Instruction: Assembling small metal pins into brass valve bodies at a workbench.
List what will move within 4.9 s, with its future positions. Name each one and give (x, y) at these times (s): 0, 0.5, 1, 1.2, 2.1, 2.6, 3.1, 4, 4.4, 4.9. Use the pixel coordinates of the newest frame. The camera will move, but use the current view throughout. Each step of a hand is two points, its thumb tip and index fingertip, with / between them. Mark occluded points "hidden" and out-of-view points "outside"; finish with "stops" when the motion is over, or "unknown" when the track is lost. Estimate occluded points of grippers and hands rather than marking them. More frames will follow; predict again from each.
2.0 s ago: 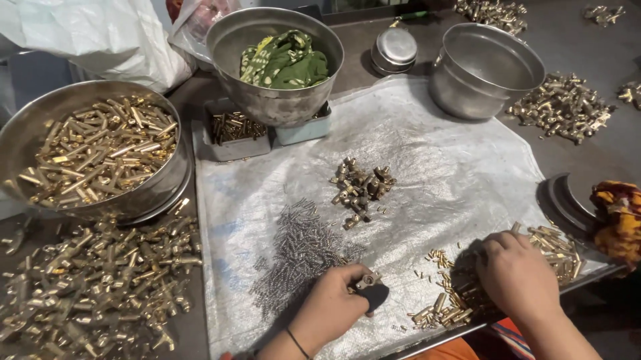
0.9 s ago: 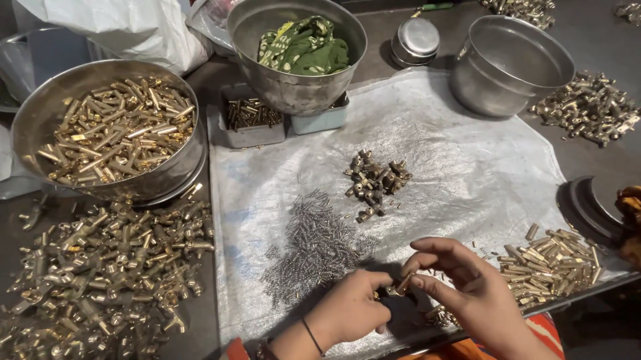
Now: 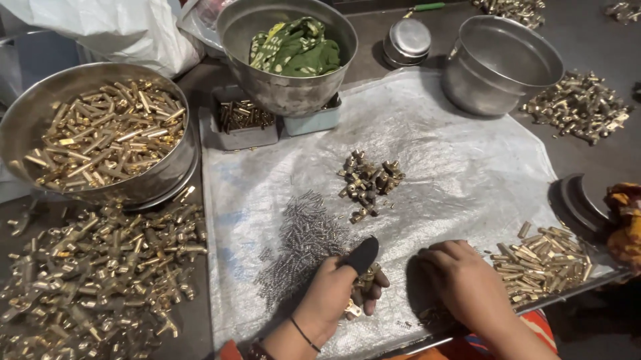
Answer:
brass valve body: (361, 290) (361, 301) (370, 283) (373, 277) (371, 265) (367, 256) (367, 255) (372, 268) (376, 272) (375, 278)
left hand: (367, 262)/(380, 283) (361, 268)/(381, 274) (377, 279)/(391, 275) (382, 292)/(388, 282) (380, 286)/(386, 268) (364, 282)/(382, 258) (376, 273)/(381, 256) (379, 285)/(387, 269) (386, 288)/(398, 269) (375, 298)/(388, 276)
right hand: (431, 274)/(421, 256) (387, 292)/(384, 278) (398, 210)/(396, 197) (396, 193)/(387, 167) (434, 219)/(438, 200) (495, 254)/(490, 247) (488, 267)/(494, 262) (450, 238)/(451, 226) (492, 241)/(500, 231) (409, 266)/(398, 257)

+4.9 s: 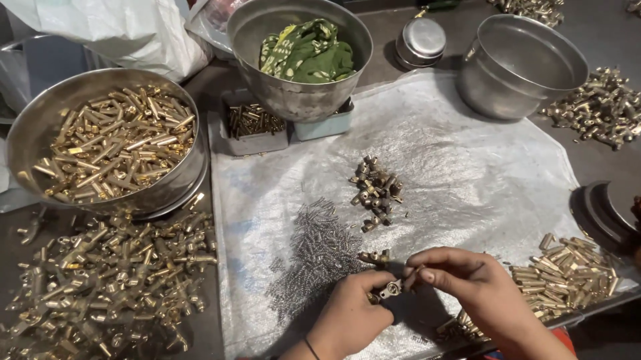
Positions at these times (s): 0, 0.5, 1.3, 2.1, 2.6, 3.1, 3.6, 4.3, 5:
brass valve body: (388, 290) (389, 305) (381, 309) (370, 303) (362, 300) (367, 307) (283, 288) hidden hidden
brass valve body: (375, 259) (375, 259) (375, 259) (375, 259) (375, 259) (375, 259) (375, 259) (397, 249) (359, 259)
brass spindle pin: (411, 279) (395, 299) hidden hidden hidden hidden hidden hidden hidden
left hand: (388, 312)/(401, 288) (399, 324)/(409, 309) (392, 275)/(409, 292) (381, 267)/(398, 284) (358, 250)/(378, 269) (368, 269)/(386, 276) (274, 266)/(291, 250) (372, 265)/(383, 253) (377, 270)/(360, 248)
right hand: (425, 279)/(412, 268) (416, 299)/(402, 286) (436, 286)/(429, 260) (439, 269)/(437, 253) (393, 287)/(387, 267) (390, 289)/(390, 280) (455, 297)/(458, 285) (482, 286)/(484, 278) (399, 234)/(385, 214)

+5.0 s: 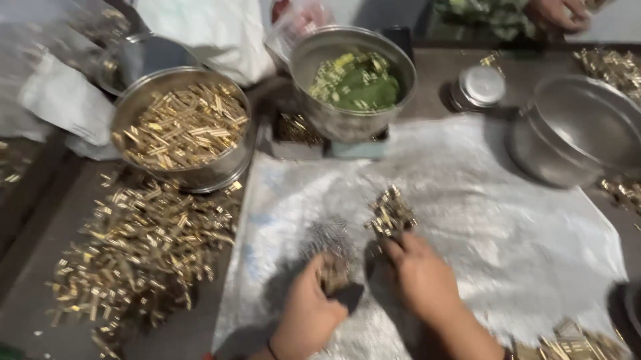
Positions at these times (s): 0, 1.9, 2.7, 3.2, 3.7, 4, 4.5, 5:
brass valve body: (335, 274) (345, 327) (340, 330) (332, 342) (354, 334) (402, 322) (386, 320) (370, 299)
left hand: (355, 292)/(346, 267) (355, 350)/(376, 321) (356, 350)/(373, 331) (356, 355)/(369, 333) (373, 349)/(387, 329) (406, 334)/(418, 305) (401, 336)/(404, 316) (380, 311)/(392, 292)

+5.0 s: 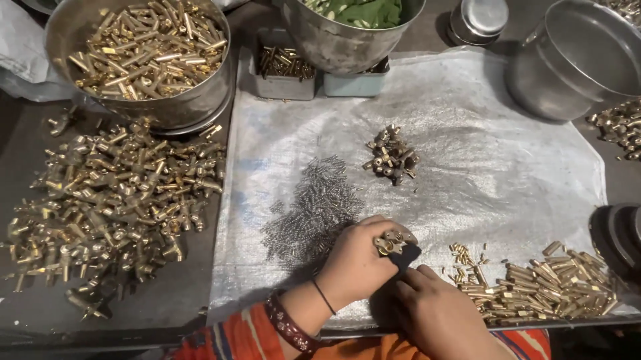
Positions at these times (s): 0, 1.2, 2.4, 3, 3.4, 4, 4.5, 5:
brass valve body: (392, 243) (399, 251) (412, 272) (394, 261) (392, 260) (400, 268) (385, 253) (387, 249)
left hand: (394, 256)/(407, 236) (413, 271)/(410, 245) (415, 292)/(419, 284) (406, 228)/(415, 266) (397, 233)/(410, 267) (394, 249)/(398, 263) (387, 214)/(402, 256) (384, 209)/(397, 253)
right hand: (397, 312)/(394, 291) (546, 245)/(564, 247) (430, 264)/(431, 256) (451, 277)/(455, 263) (448, 281)/(448, 264) (418, 270)/(421, 259) (487, 265)/(492, 259) (505, 258)/(512, 252)

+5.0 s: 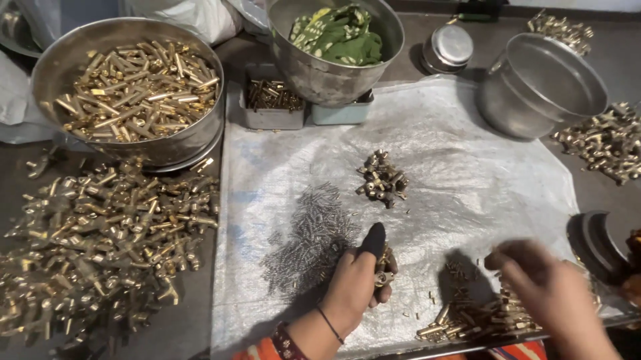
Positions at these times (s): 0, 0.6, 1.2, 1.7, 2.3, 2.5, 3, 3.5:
brass valve body: (383, 270) (383, 272) (390, 258) (374, 257) (373, 256) (377, 252) (379, 262) hidden
left hand: (376, 231)/(391, 273) (372, 236)/(388, 267) (388, 259)/(399, 265) (373, 260)/(383, 255) (373, 256)/(386, 253) (376, 263)/(389, 254) (381, 265)/(393, 263) (422, 310)/(429, 314)
right hand: (488, 268)/(493, 262) (405, 265)/(397, 262) (402, 288)/(395, 282) (432, 308)/(431, 289) (390, 288)/(392, 275) (388, 294)/(393, 280) (399, 286)/(403, 278) (361, 183)/(374, 149)

